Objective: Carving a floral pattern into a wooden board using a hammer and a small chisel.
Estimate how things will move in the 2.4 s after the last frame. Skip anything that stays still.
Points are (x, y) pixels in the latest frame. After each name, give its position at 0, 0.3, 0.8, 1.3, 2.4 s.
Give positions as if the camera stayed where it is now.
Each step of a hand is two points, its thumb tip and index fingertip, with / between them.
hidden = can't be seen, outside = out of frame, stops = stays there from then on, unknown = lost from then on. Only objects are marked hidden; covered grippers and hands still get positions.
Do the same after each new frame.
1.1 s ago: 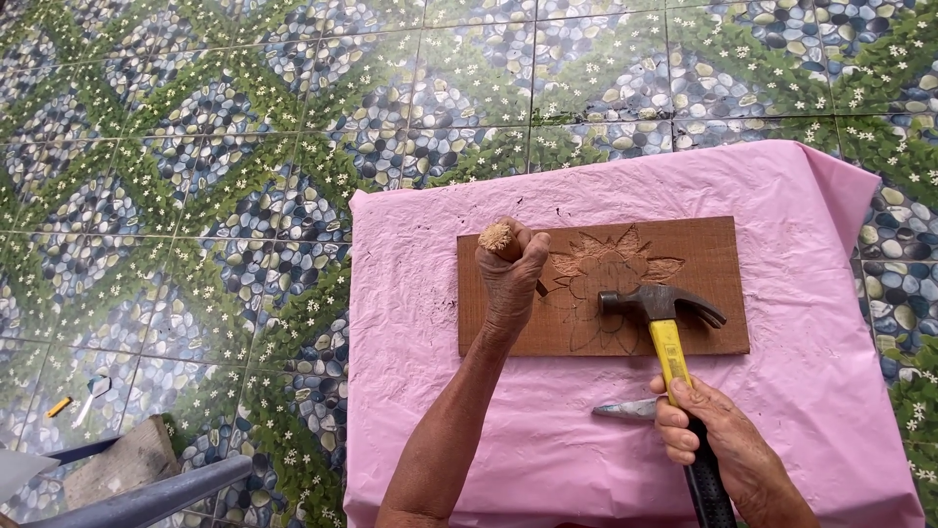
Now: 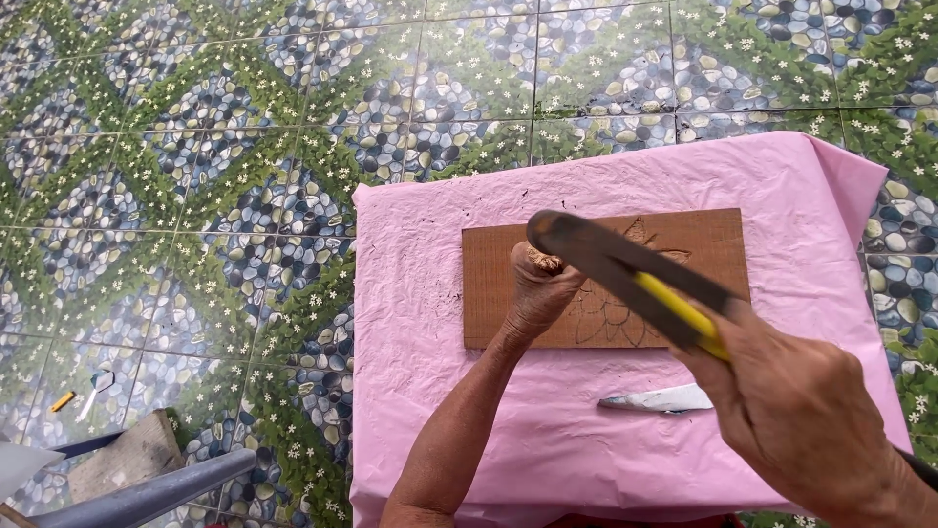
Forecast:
claw hammer with yellow and black handle: (677, 305) (706, 270) (646, 268) (703, 307) (694, 310)
small wooden-handled chisel: (547, 268) (546, 253) (533, 264) (512, 257) (514, 260)
left hand: (596, 252)/(580, 265) (579, 249)/(566, 264) (572, 251)/(551, 273) (556, 243)/(535, 260) (553, 243)/(531, 263)
right hand: (685, 358)/(695, 296) (717, 338)/(720, 282) (681, 332)/(682, 320) (715, 349)/(696, 363) (709, 352)/(687, 363)

